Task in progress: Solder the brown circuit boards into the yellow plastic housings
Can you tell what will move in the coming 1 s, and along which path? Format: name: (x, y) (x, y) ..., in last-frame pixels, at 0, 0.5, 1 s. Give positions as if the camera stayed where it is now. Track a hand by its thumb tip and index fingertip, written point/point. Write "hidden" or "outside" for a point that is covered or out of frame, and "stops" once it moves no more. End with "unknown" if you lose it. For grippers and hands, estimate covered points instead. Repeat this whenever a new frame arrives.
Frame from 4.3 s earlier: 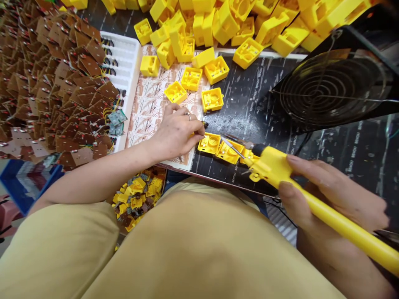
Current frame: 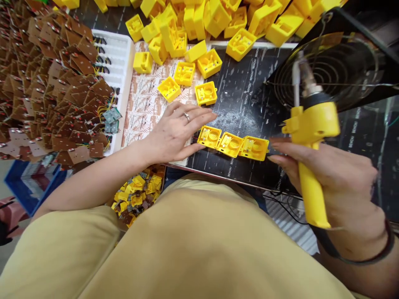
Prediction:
yellow soldering gun: (313, 126) (260, 120) (257, 121)
yellow plastic housing: (209, 136) (195, 132) (195, 131)
yellow plastic housing: (254, 149) (236, 149) (232, 148)
left hand: (204, 147)/(216, 119) (191, 146)/(201, 116) (124, 97)/(121, 100)
right hand: (262, 155)/(265, 143) (225, 161)/(234, 139) (217, 158)/(224, 133)

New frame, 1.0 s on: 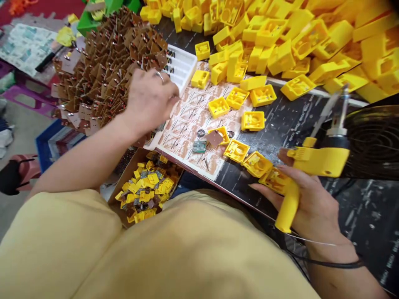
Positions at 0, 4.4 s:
yellow soldering gun: (315, 162) (318, 202)
left hand: (183, 102)/(176, 103) (252, 149)/(248, 154)
right hand: (251, 183)/(272, 163) (319, 220)/(323, 227)

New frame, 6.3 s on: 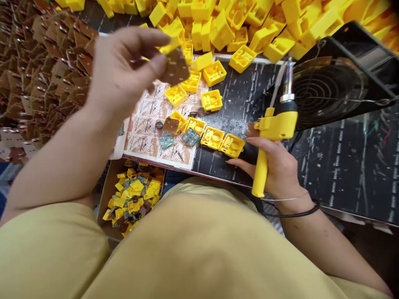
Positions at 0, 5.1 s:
yellow soldering gun: (276, 127) (289, 177)
left hand: (167, 65)/(172, 49) (223, 143)/(217, 148)
right hand: (231, 159)/(245, 141) (292, 202)/(304, 200)

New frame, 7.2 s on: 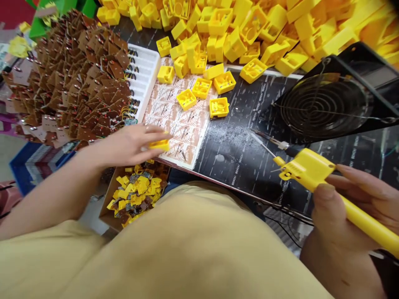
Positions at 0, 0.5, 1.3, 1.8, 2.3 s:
yellow soldering gun: (310, 170) (333, 162) (244, 118) (277, 138) (272, 134)
yellow plastic housing: (219, 107) (219, 107) (219, 107) (219, 107) (219, 153)
yellow plastic housing: (201, 88) (201, 88) (201, 88) (213, 136) (238, 158)
yellow plastic housing: (224, 82) (227, 82) (230, 139) (251, 161) (255, 164)
yellow plastic housing: (214, 71) (220, 69) (210, 93) (203, 110) (203, 110)
left hand: (161, 152)/(172, 138) (232, 93)/(234, 72) (203, 131)/(221, 128) (209, 143)/(222, 131) (219, 165)/(226, 144)
right hand: (304, 180)/(349, 170) (333, 181)/(375, 157) (234, 147)/(228, 134) (233, 175)/(243, 156) (237, 167)/(242, 147)

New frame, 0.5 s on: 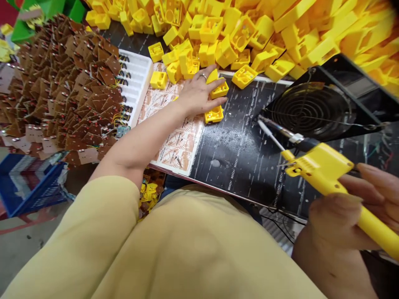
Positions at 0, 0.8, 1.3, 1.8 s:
yellow soldering gun: (323, 169) (237, 125) (269, 145) (265, 141)
yellow plastic housing: (214, 115) (214, 115) (214, 115) (215, 159)
yellow plastic housing: (196, 93) (196, 93) (208, 142) (233, 164)
yellow plastic housing: (219, 89) (225, 146) (246, 169) (250, 170)
yellow plastic housing: (213, 76) (204, 100) (198, 117) (198, 117)
left hand: (225, 99)/(226, 79) (198, 137)/(216, 134) (205, 149)/(217, 136) (215, 171)/(221, 150)
right hand: (324, 188)/(360, 164) (228, 153)/(222, 141) (229, 182)/(238, 164) (233, 173)/(237, 154)

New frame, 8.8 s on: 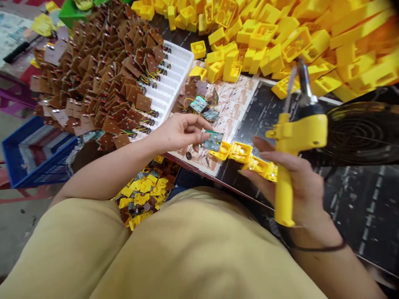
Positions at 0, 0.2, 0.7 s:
yellow soldering gun: (298, 135) (290, 124) (312, 141)
green-faced circuit board: (212, 140) (236, 153) (236, 152)
left hand: (218, 142)/(209, 136) (240, 148)/(232, 142) (235, 142)/(226, 144)
right hand: (241, 172)/(256, 158) (233, 165)/(253, 152) (227, 167)/(240, 154)

